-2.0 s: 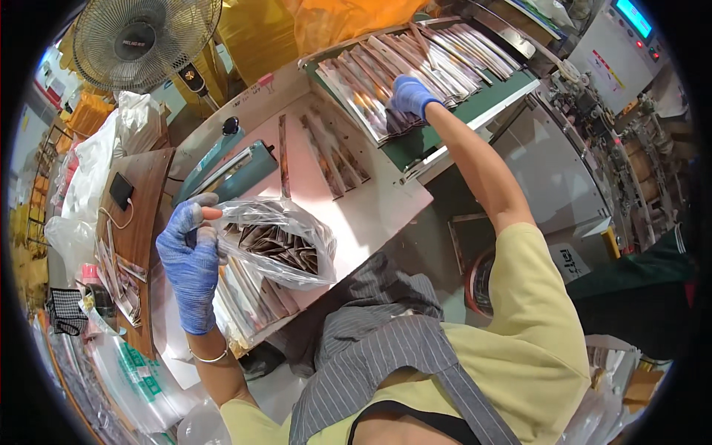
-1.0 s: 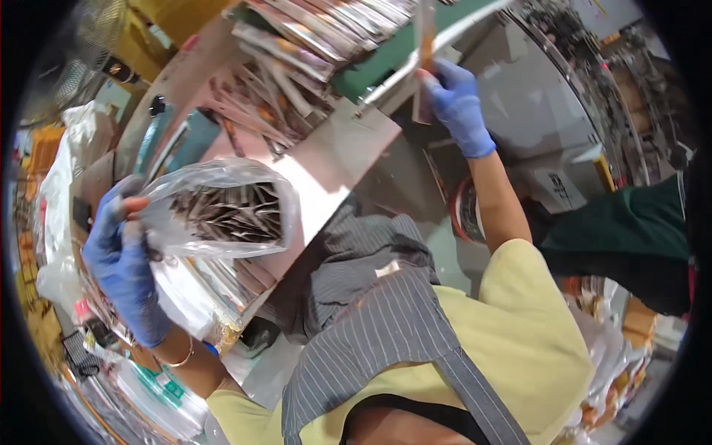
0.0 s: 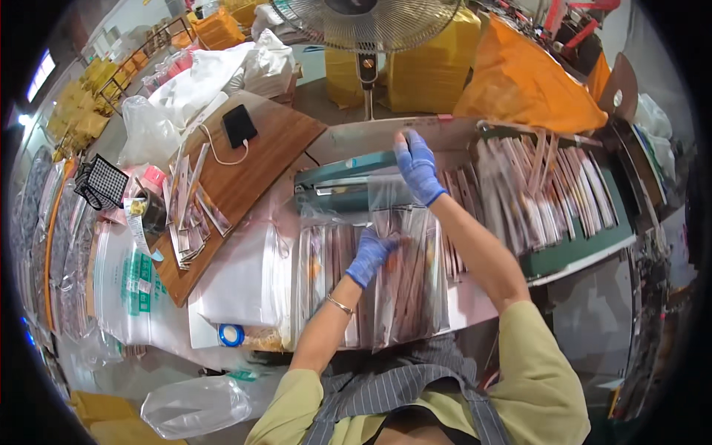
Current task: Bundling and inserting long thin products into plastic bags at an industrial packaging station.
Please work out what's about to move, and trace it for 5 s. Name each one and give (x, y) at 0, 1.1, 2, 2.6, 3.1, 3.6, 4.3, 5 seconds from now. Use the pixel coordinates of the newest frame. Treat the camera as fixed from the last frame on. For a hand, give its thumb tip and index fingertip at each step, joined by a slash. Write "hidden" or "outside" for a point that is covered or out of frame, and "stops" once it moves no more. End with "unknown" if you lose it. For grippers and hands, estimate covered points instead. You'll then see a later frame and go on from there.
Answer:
clear bag filled with long packets: (407, 273) (378, 253) stops
bundle of long thin packets: (458, 222) (458, 222) (445, 227) (452, 248) (493, 229) (470, 247) (378, 347) (364, 350)
small clear plastic bag: hidden hidden hidden hidden hidden hidden (242, 277) (259, 274)
left hand: (405, 235)/(397, 221) (258, 170)/(252, 168) (450, 189)/(414, 198) (458, 262)/(454, 246) (493, 252)/(500, 183) (478, 264)/(477, 213) (240, 289)/(235, 291) (288, 292)/(286, 291)
right hand: (398, 136)/(403, 134) (464, 151)/(473, 138) (460, 184)/(479, 186) (466, 250)/(466, 228) (491, 271)/(522, 197) (475, 252)/(485, 210) (343, 283)/(343, 288) (303, 299)/(305, 303)

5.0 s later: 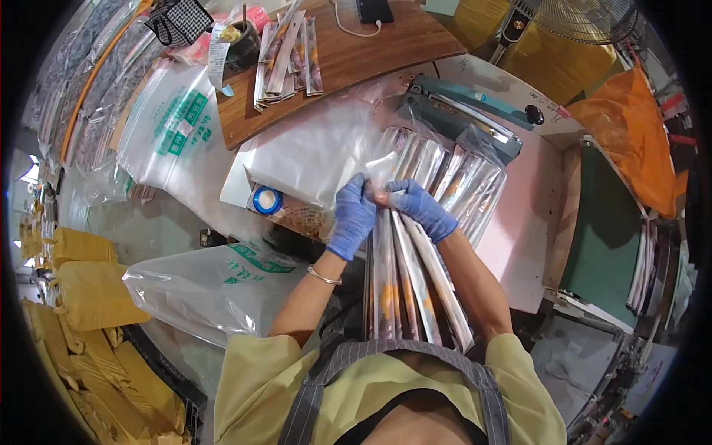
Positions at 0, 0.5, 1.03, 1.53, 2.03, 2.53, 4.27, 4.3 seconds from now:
bundle of long thin packets: (409, 278) (415, 279) (417, 280) (474, 271) (515, 249) (568, 226) (480, 186) (476, 180)
small clear plastic bag: (345, 150) (351, 162) (378, 175) (485, 245) (524, 255) (586, 225) (484, 178) (480, 173)
teal heat sealer: (465, 117) (465, 117) (465, 117) (465, 117) (465, 117) (465, 117) (456, 89) (451, 88)
left hand: (364, 183)/(361, 182) (333, 204)/(336, 198) (379, 245)/(395, 213) (469, 253)/(475, 258) (501, 232)/(514, 217) (565, 201)/(564, 190) (485, 138)/(483, 135) (478, 134)/(476, 133)
right hand: (383, 196)/(378, 202) (407, 196)/(402, 202) (414, 206)/(423, 162) (514, 247)/(510, 233) (544, 297)/(542, 289) (611, 243)/(621, 241) (525, 64)/(526, 61) (525, 69)/(526, 66)

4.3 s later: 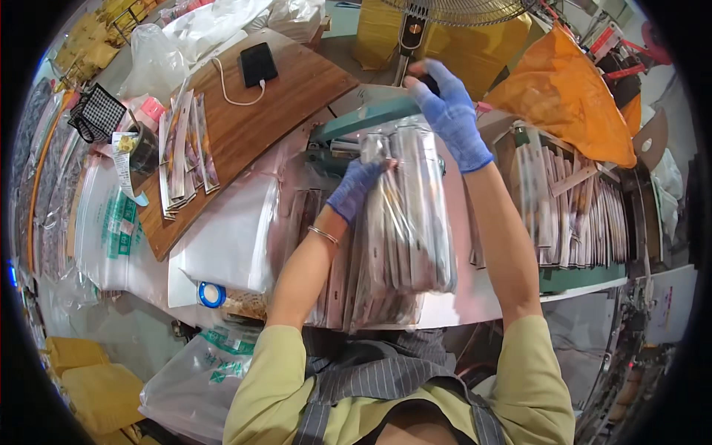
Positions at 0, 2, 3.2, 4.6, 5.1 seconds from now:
teal heat sealer: (354, 133) (385, 146) stops
large clear sack with green print: (200, 384) hidden (193, 372) (236, 388) (209, 410)
left hand: (395, 173)/(394, 170) (207, 389)/(207, 379) (170, 370)/(165, 356) (189, 415)/(161, 398) (155, 435)/(138, 413)
right hand: (428, 88)/(429, 83) (187, 410)/(184, 402) (209, 368)/(194, 351) (299, 400)/(287, 381) (267, 416)/(255, 410)

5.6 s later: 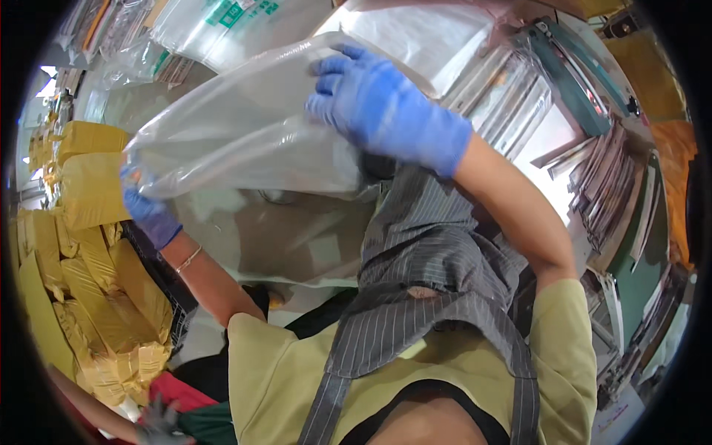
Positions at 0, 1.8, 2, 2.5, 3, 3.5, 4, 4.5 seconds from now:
large clear sack with green print: (261, 133) (271, 113) stops
bundle of long thin packets: (599, 184) (630, 177) (629, 183) (527, 224) (490, 212) (481, 210) (497, 216) (471, 214)
small clear plastic bag: hidden hidden hidden (455, 36) (441, 29) (462, 49) (467, 83) (468, 82)
left hand: (143, 166)/(140, 150) (625, 125)/(636, 151) (625, 170)/(630, 157) (476, 91)/(476, 90) (454, 63)/(447, 56) (489, 101)/(478, 98) (446, 98)/(454, 77) (470, 174)/(496, 159)
right hand: (334, 117)/(324, 110) (618, 215)/(660, 186) (630, 209)/(659, 180) (565, 164)/(551, 157) (513, 128)/(503, 135) (499, 119)/(491, 129) (538, 143)/(525, 147) (512, 137)/(511, 106)

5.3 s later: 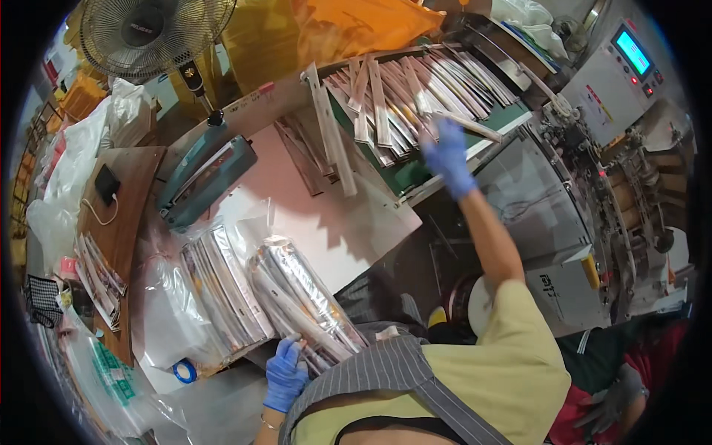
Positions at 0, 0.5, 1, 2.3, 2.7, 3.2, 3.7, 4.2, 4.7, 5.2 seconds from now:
bundle of long thin packets: (306, 306) (307, 294) (307, 294) (307, 294) (300, 289) (288, 282) (312, 305) (208, 250) (264, 233) (226, 241)
small clear plastic bag: (284, 267) (278, 258) (278, 258) (278, 258) (280, 266) (270, 256) (308, 302) (210, 249) (256, 221) (225, 236)
bundle of long thin packets: (309, 154) (309, 154) (309, 154) (315, 175) stops
single long thin packet: (421, 102) (496, 72) (491, 222) hidden hidden hidden hidden hidden hidden hidden
left hand: (300, 360)/(304, 342) (166, 268)/(161, 258) (110, 256)/(107, 260) (285, 158)/(272, 152) (305, 300)/(275, 272) (291, 301)/(284, 295) (314, 378)/(310, 377) (177, 234)/(184, 232) (255, 205)/(248, 202) (212, 215)/(215, 215)
right hand: (417, 146)/(429, 140) (512, 140)/(519, 124) (499, 222)/(506, 225) (412, 87)/(419, 76) (351, 163)/(340, 138) (300, 296)/(296, 294) (367, 330)/(355, 328) (237, 215)/(219, 203) (214, 118)/(217, 112) (230, 129)/(227, 128)

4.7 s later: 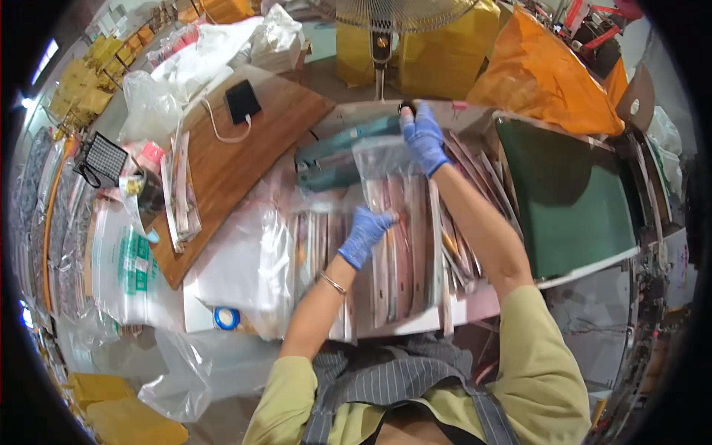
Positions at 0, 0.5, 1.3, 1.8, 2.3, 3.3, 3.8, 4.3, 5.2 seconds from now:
bundle of long thin packets: (398, 245) (352, 228) stops
small clear plastic bag: (396, 228) (352, 222) (358, 224) stops
bundle of long thin packets: (473, 211) (473, 211) (454, 226) (444, 305) (483, 250) (353, 372) (316, 387) (331, 377) (431, 382)
small clear plastic bag: hidden hidden hidden hidden hidden (256, 273) (261, 274) (268, 285) (378, 266)
left hand: (403, 213)/(395, 205) (349, 196)/(348, 195) (453, 206)/(406, 190) (437, 325)/(426, 302) (458, 301)/(463, 192) (293, 308)/(290, 304) (303, 289)/(306, 292) (278, 324)/(290, 324) (379, 305)/(375, 286)
right hand: (405, 106)/(408, 102) (404, 121)/(400, 118) (472, 183)/(487, 181) (447, 310)/(437, 306) (473, 295)/(510, 207) (370, 284)/(358, 283) (311, 299)/(313, 302) (337, 284)/(335, 290) (455, 273)/(426, 239)

